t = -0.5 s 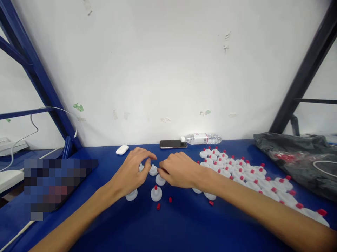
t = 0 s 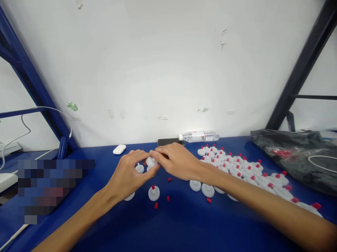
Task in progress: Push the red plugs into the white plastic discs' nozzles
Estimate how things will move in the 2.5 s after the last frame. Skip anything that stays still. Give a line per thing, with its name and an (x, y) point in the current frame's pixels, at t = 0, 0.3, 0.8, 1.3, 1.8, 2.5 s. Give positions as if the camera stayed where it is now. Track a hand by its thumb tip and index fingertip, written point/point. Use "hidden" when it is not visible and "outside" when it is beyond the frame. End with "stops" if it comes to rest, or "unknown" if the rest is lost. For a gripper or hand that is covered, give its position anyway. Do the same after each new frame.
white plastic disc with nozzle: (152, 163) (136, 173) (140, 175) (143, 177) (146, 179) (146, 179)
white plastic disc with nozzle: (154, 193) (154, 193) (154, 193) (153, 195) (149, 165) (133, 198)
small red plug: (167, 133) (169, 119) hidden hidden hidden (168, 173)
left hand: (159, 164)/(155, 166) (143, 156)/(142, 179) (159, 172)/(158, 174) (151, 173)/(153, 175) (157, 166)/(155, 163) (142, 202)/(143, 198)
right hand: (151, 153)/(165, 167) (166, 118)/(177, 140) (165, 171)/(170, 172) (148, 193)/(161, 189) (155, 155)/(162, 166) (177, 160)/(193, 171)

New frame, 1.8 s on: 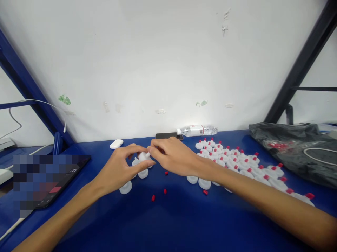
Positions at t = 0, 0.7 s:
white plastic disc with nozzle: (145, 159) (128, 191)
left hand: (153, 159)/(151, 157) (137, 195)/(139, 191)
right hand: (151, 149)/(158, 160) (174, 154)/(189, 164)

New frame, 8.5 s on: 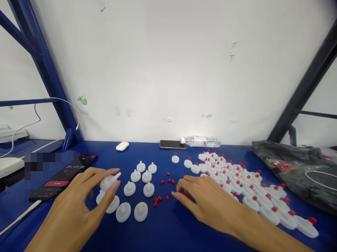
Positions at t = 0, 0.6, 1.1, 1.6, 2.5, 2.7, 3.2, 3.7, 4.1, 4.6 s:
white plastic disc with nozzle: (108, 183) (118, 182) stops
white plastic disc with nozzle: (175, 159) (173, 159) (157, 251) (116, 166) (131, 167) stops
white plastic disc with nozzle: (188, 163) (188, 163) (188, 163) (188, 163) (164, 187) (167, 204) (152, 213) (145, 166) (143, 151) (143, 153)
white plastic disc with nozzle: (195, 169) (195, 169) (195, 169) (195, 169) (195, 169) (195, 169) (195, 169) (195, 169) (195, 169) (178, 165)
right hand: (177, 190)/(183, 197) (170, 152)/(179, 160) outside (183, 175)/(192, 183) (167, 168)/(177, 184) (170, 188)/(185, 215) (160, 206)/(180, 235) (183, 171)/(191, 183) (189, 157)/(204, 167) (180, 154)/(190, 170)

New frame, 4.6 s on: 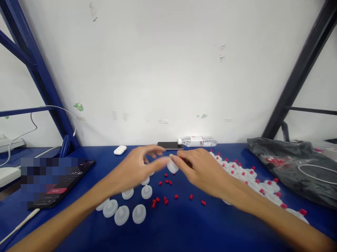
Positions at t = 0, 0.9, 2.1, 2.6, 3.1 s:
white plastic disc with nozzle: (173, 166) (120, 167) (116, 174) stops
left hand: (166, 157)/(165, 156) (127, 165)/(124, 164) unknown
right hand: (175, 156)/(186, 171) (184, 172)/(190, 178) (162, 236)/(193, 249) (195, 173)/(198, 182) (215, 177)/(214, 178)

